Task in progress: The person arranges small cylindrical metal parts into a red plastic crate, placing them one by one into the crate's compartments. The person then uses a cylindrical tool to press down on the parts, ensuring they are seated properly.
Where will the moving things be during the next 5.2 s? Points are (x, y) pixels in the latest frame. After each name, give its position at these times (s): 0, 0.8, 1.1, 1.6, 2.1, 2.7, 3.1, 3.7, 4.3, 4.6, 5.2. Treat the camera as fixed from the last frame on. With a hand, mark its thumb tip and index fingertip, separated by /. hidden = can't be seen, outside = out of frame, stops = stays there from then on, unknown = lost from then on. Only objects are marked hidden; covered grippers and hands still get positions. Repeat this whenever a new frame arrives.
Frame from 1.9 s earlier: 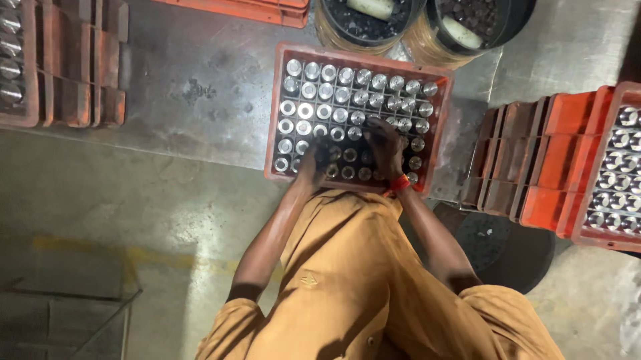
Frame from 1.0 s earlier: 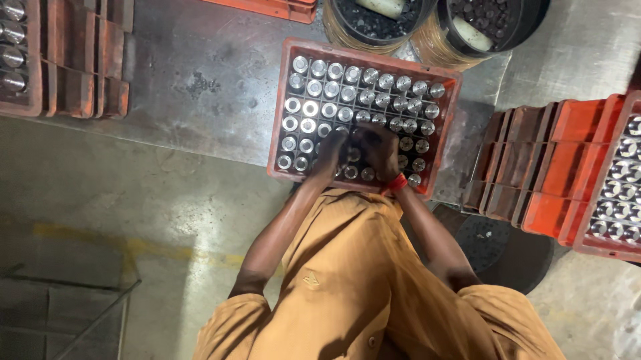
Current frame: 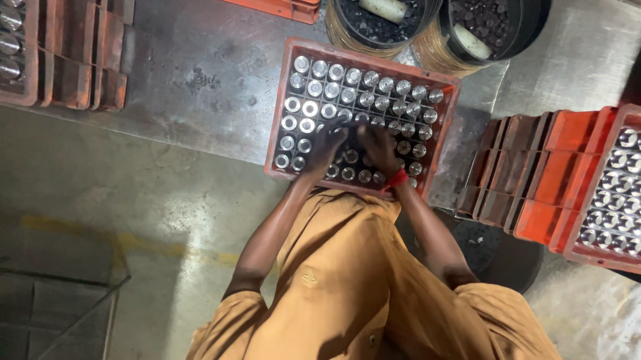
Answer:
handful of small dark caps: (337, 138) (330, 134) (324, 138) (321, 143) (343, 160) (338, 161) (352, 161) (336, 159) (333, 156) (336, 154) (348, 155)
left hand: (344, 131)/(346, 122) (336, 124)/(341, 117) (320, 123)/(329, 125) (319, 124)/(324, 130) (350, 149)/(349, 153) (344, 149)/(347, 156) (360, 162)/(361, 149) (338, 139)/(347, 154) (333, 140)/(343, 147) (335, 134)/(341, 150) (350, 142)/(348, 139)
right hand: (361, 123)/(357, 116) (358, 107)/(355, 100) (367, 101)/(370, 93) (371, 83)/(372, 78) (371, 164)/(370, 156) (363, 183)/(364, 179) (366, 168)/(364, 159) (367, 160)/(370, 157) (372, 145)/(375, 141) (370, 140)/(372, 135) (352, 162)/(355, 149)

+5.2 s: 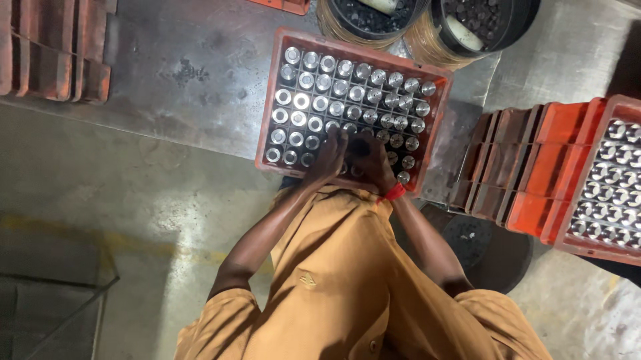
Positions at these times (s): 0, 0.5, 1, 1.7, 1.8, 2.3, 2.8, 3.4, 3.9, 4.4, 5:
handful of small dark caps: (343, 148) (328, 146) (340, 138) (341, 130) (340, 130) (329, 145) (351, 156) (347, 155) (344, 155) (337, 151) (305, 149)
left hand: (345, 134)/(343, 132) (326, 129)/(331, 133) (341, 125)/(350, 124) (341, 120)/(354, 119) (344, 118)/(352, 117) (330, 129)/(339, 133) (361, 145)/(361, 140) (359, 149)/(359, 143) (352, 147)/(352, 143) (338, 140)/(339, 134) (313, 143)/(314, 140)
right hand: (347, 155)/(350, 142) (369, 114)/(372, 109) (357, 125)/(355, 119) (357, 116)/(350, 109) (354, 121)/(348, 111) (374, 73)/(380, 69) (365, 162)/(367, 150) (371, 167)/(373, 160) (380, 162)/(379, 154) (438, 74)/(436, 76) outside

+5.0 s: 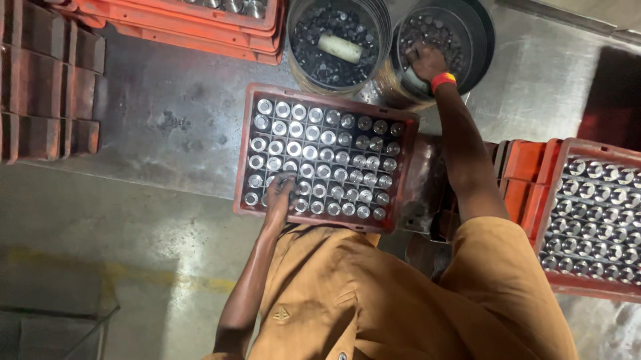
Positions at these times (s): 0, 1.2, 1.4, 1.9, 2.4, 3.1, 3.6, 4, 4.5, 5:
handful of small dark caps: (285, 186) (331, 187) (324, 183) (323, 183) (330, 184) (321, 180) (330, 174) (326, 174) stops
left hand: (293, 180)/(294, 177) (330, 167)/(343, 173) (323, 168)/(332, 171) (325, 167)/(330, 172) (336, 169)/(340, 171) (319, 161)/(327, 170) (341, 167)/(344, 166) (328, 161)/(336, 159) (333, 162)/(339, 151) (324, 156)/(334, 154)
right hand: (399, 43)/(407, 38) (338, 179)/(341, 173) (362, 174)/(367, 167) (355, 172)/(358, 166) (339, 184)/(341, 178) (364, 158)/(366, 155) (346, 170)/(345, 159) (360, 151)/(364, 144) (361, 142)/(361, 135) (363, 133)/(365, 128)

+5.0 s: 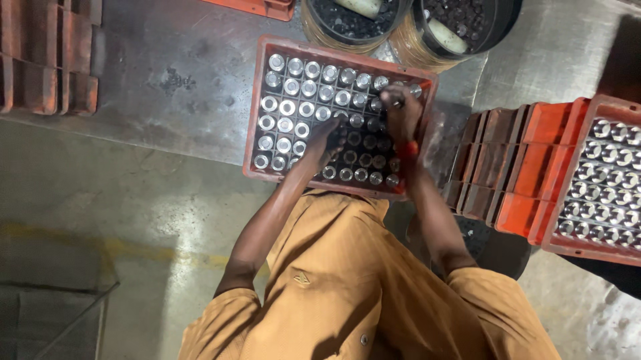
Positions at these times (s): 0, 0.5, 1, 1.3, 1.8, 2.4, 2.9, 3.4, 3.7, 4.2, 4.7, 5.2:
handful of small dark caps: (337, 137) (336, 138) (344, 153) (344, 157) (345, 152) (358, 155) (339, 150) (350, 145) (344, 148) (346, 146) (341, 146) (349, 134)
left hand: (336, 123)/(345, 121) (339, 126)/(349, 119) (342, 139)/(352, 144) (353, 144)/(358, 148) (344, 142)/(352, 145) (368, 156)/(371, 150) (345, 139)/(351, 139) (358, 144)/(360, 130) (344, 131)/(351, 136) (350, 134)/(361, 129) (342, 130)/(353, 133) (356, 130)/(357, 118)
right hand: (377, 98)/(380, 92) (383, 95)/(382, 88) (382, 180)/(381, 173) (375, 177)/(377, 173) (380, 167)/(380, 160) (375, 161)/(375, 150) (386, 153)/(385, 144) (376, 145)/(374, 139) (382, 139)/(384, 134) (381, 129)/(381, 121) (390, 104)/(391, 102) (369, 129)/(366, 124)

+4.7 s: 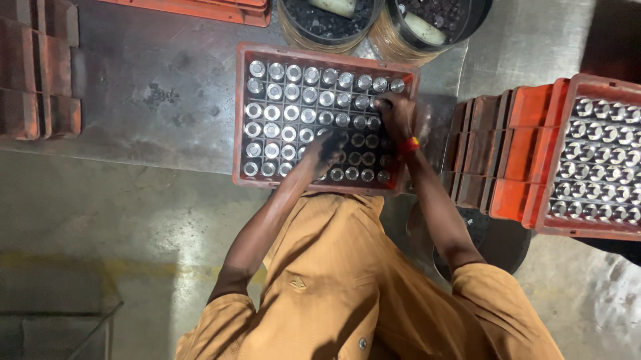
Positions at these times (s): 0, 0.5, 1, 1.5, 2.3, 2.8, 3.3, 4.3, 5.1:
handful of small dark caps: (333, 146) (340, 134) (326, 150) (350, 154) (355, 159) (346, 157) (357, 154) (347, 153) (343, 147)
left hand: (333, 130)/(343, 133) (346, 129)/(346, 117) (327, 131)/(332, 134) (359, 148)/(356, 139) (366, 158)/(369, 150) (346, 143)/(351, 147) (366, 154)/(365, 141) (356, 153)/(357, 141) (350, 139)/(350, 131)
right hand: (378, 100)/(379, 98) (359, 127)/(356, 122) (381, 77)/(384, 75) (371, 160)/(371, 153) (381, 169)/(381, 158) (387, 166)/(388, 158) (374, 162)/(373, 154) (372, 150)/(372, 143) (371, 136)/(370, 130)

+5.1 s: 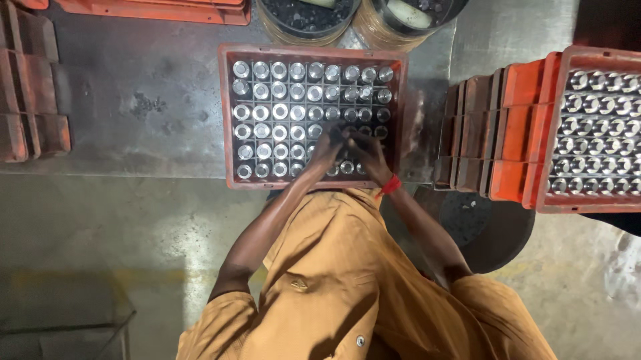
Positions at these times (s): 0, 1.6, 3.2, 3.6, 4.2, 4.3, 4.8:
white cylindrical pressing tool: (409, 14) (409, 14) (409, 14) (409, 14) outside outside (399, 134)
handful of small dark caps: (338, 140) (306, 147) (337, 137) (423, 32) hidden hidden hidden
left hand: (344, 131)/(344, 124) (309, 135)/(314, 134) (333, 127)/(337, 127) (257, 127)/(232, 120) (243, 124)/(233, 128) (242, 124)/(232, 127) (229, 117)/(205, 115)
right hand: (365, 126)/(364, 121) outside (361, 121)/(354, 121) (430, 30)/(418, 24) (397, 14)/outside (411, 4)/outside (400, 129)/(416, 107)

